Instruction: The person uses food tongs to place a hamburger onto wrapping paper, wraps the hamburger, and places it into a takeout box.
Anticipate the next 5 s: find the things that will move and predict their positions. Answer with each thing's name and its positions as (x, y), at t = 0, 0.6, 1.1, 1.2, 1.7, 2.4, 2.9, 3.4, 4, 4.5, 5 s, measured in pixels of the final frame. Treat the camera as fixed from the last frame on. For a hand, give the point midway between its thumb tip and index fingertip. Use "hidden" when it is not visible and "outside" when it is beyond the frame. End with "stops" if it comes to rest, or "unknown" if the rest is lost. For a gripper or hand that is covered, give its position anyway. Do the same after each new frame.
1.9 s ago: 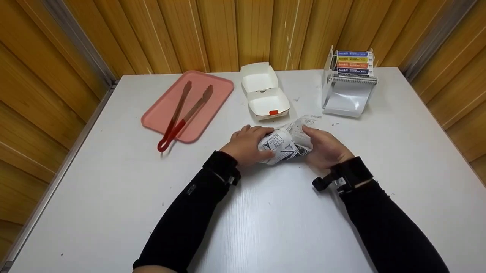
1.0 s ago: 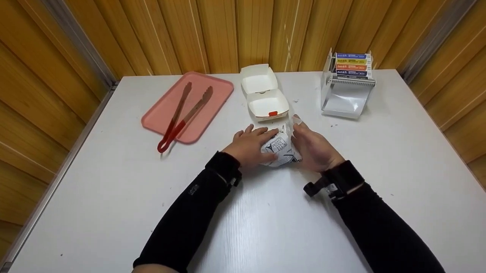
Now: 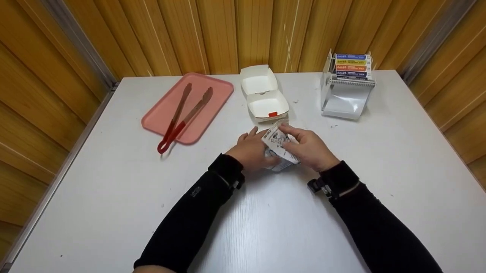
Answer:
paper-wrapped hamburger: (278, 150) (272, 149) (269, 151) (268, 151) (268, 153) (270, 151) stops
left hand: (285, 148) (278, 144) (265, 147) (263, 147) (267, 148) (258, 150) (259, 151) (270, 156) (281, 172) (285, 172) (288, 170)
right hand: (284, 138) (276, 141) (274, 145) (273, 145) (267, 146) (277, 151) (271, 153) (270, 159) (273, 155) stops

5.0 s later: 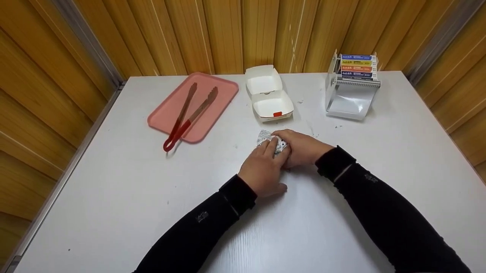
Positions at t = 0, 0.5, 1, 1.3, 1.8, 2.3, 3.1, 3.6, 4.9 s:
right hand: (279, 153) (293, 138) (367, 108) (366, 108) (368, 112) (370, 117) (369, 123) (373, 94) unknown

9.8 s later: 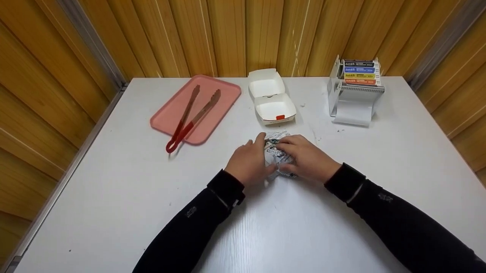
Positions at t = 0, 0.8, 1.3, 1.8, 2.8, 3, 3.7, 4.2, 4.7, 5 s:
paper-wrapped hamburger: (276, 155) (274, 156) (273, 157) (274, 156) (276, 156) (280, 156) (303, 154) (312, 151) (322, 148) (323, 149)
clamshell takeout box: (271, 97) (271, 97) (271, 97) (271, 97) (271, 97) (271, 97) (268, 104) (267, 111) (274, 124) (275, 123)
black sticker label: (272, 142) (269, 143) (265, 144) (267, 143) (274, 142) (279, 143) (301, 141) (310, 137) (321, 135) (321, 136)
left hand: (276, 153) (264, 145) (257, 144) (262, 141) (273, 129) (276, 127) (261, 135) (266, 138) (252, 130) (287, 145)
right hand: (280, 160) (281, 162) (279, 160) (279, 159) (280, 157) (285, 157) (308, 155) (317, 152) (327, 149) (328, 150)

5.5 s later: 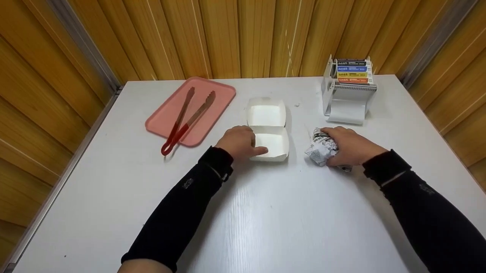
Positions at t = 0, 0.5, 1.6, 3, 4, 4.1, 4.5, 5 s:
paper-wrapped hamburger: (322, 148) (306, 130) (268, 142) (272, 149) (272, 147) (273, 148) (274, 147) (274, 144)
black sticker label: (320, 135) (304, 117) (263, 130) (269, 137) (269, 136) (269, 136) (269, 134) (268, 132)
left hand: (264, 154) (268, 154) (261, 153) (272, 149) (276, 156) (276, 157) unknown
right hand: (328, 150) (309, 131) (272, 143) (280, 149) (278, 148) (280, 141) (297, 117) (291, 96)

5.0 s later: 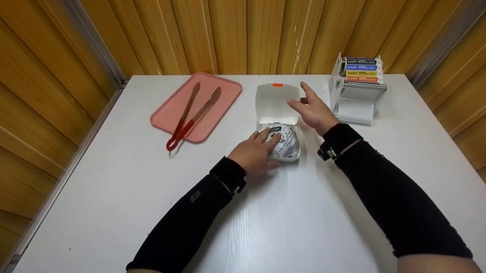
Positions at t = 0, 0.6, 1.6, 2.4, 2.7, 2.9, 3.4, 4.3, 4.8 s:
clamshell takeout box: (278, 124) (279, 130) (279, 135) stops
left hand: (284, 151) (280, 141) (270, 142) stops
right hand: (299, 94) (295, 116) (299, 141) (299, 145) (297, 147) (297, 144) (297, 146) (297, 141) (296, 141)

